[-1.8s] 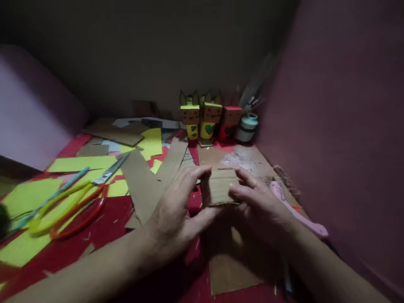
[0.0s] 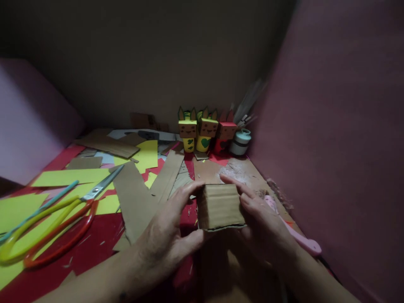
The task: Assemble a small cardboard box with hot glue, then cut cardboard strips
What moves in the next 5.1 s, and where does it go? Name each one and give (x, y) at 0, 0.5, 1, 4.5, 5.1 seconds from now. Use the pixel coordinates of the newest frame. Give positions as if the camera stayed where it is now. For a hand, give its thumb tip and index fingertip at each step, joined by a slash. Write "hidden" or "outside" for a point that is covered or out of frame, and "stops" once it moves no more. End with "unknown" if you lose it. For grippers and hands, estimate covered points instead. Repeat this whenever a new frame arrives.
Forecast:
small cardboard box: (220, 207) (218, 212) (214, 203) (205, 208) (205, 206)
left hand: (206, 224)/(206, 185) (204, 223)/(202, 187) (209, 218)/(199, 185) (193, 225)/(197, 185) (195, 224)/(199, 188)
right hand: (233, 198)/(223, 178) (233, 202)/(223, 178) (244, 191)/(228, 173) (236, 213)/(230, 210) (235, 212)/(228, 211)

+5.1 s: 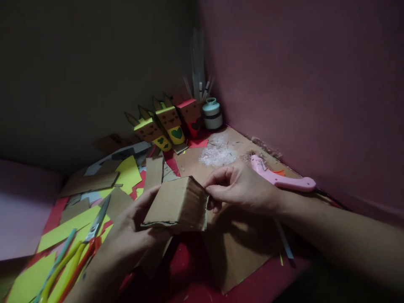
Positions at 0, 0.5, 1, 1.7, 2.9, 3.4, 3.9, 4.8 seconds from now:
small cardboard box: (177, 205) (178, 205) (174, 196) (177, 197) (180, 205) (184, 207) stops
left hand: (173, 226)/(173, 187) (173, 223)/(172, 186) (173, 213)/(162, 183) (174, 215)/(163, 183) unknown
right hand: (209, 195)/(200, 199) (209, 195)/(201, 199) (203, 213)/(187, 189) (204, 214)/(187, 186) (215, 218)/(189, 191) (208, 198)/(192, 190) (206, 187)/(202, 179) (199, 248)/(183, 168)

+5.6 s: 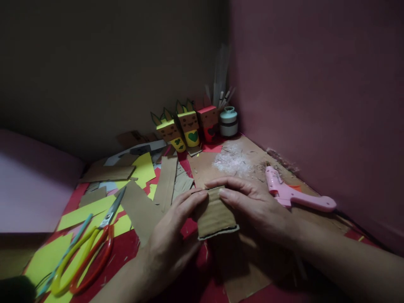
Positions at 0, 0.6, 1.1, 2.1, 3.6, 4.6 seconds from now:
small cardboard box: (215, 213) (216, 213) (213, 210) (208, 204) (211, 211) (209, 210)
left hand: (198, 227)/(207, 198) (201, 227)/(210, 196) (202, 227)/(206, 193) (206, 219)/(204, 189) (207, 214)/(206, 191) (205, 217)/(200, 188)
right hand: (217, 193)/(206, 186) (218, 192)/(205, 187) (215, 202)/(204, 186) (215, 209)/(204, 181) (215, 220)/(204, 188) (215, 224)/(204, 188)

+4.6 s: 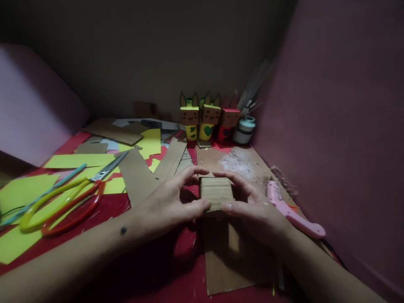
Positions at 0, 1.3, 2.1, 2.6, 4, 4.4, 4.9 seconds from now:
small cardboard box: (216, 195) (216, 196) (209, 198) (213, 220) (219, 192) (218, 191) (215, 191)
left hand: (212, 200)/(210, 174) (210, 203)/(214, 178) (204, 197)/(211, 179) (206, 219)/(217, 198) (218, 205)/(207, 171) (218, 203)/(210, 176) (211, 200)/(207, 178)
right hand: (221, 208)/(216, 175) (228, 185)/(215, 172) (232, 185)/(216, 175) (223, 210)/(209, 180) (224, 188)/(220, 164) (222, 190)/(221, 163) (234, 178)/(219, 162)

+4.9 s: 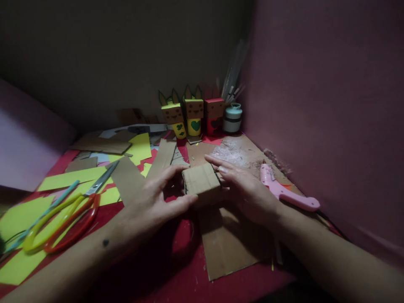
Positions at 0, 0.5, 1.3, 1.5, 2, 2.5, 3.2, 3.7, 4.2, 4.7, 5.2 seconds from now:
small cardboard box: (202, 184) (201, 185) (198, 182) (199, 180) (209, 176) (208, 181) (216, 186) (215, 187) (213, 188) (211, 186) (211, 185)
left hand: (199, 194)/(194, 173) (195, 193)/(193, 172) (189, 198)/(193, 168) (189, 195)/(195, 161) (214, 188)/(218, 160) (210, 193)/(214, 167) (213, 195)/(213, 173) stops
right hand: (217, 169)/(204, 155) (213, 177)/(205, 157) (208, 189)/(202, 155) (208, 188)/(202, 155) (210, 184)/(206, 152) (221, 184)/(212, 154) (246, 189)/(230, 177) (297, 199)/(282, 173) (229, 181)/(218, 176) (222, 179)/(217, 185) (221, 180)/(217, 185)

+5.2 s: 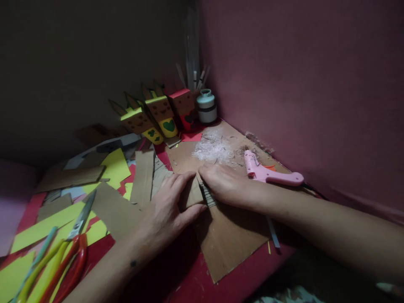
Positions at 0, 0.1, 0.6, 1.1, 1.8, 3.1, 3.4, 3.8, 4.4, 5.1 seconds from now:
small cardboard box: (197, 191) (197, 192) (196, 192) (194, 190) (198, 193) (189, 194) stops
scissors with yellow and red handles: (64, 249) (64, 249) (64, 249) (64, 249) (64, 249) (95, 202) (152, 166) (153, 169) (165, 161) (166, 161)
left hand: (203, 201)/(197, 176) (203, 201)/(198, 176) (203, 201)/(198, 176) (202, 201)/(197, 176) (203, 202)/(199, 177) (100, 199)/(115, 181) (151, 168)/(164, 159) (153, 166)/(168, 164) (162, 157)/(181, 155) (165, 159)/(186, 154)
right hand: (207, 182)/(204, 188) (206, 182)/(204, 189) (205, 184)/(204, 190) (206, 185)/(205, 188) (208, 189)/(204, 188) (209, 184)/(202, 185) (206, 181)/(196, 183) (205, 181)/(203, 185) (206, 182)/(197, 183) (205, 181)/(199, 182)

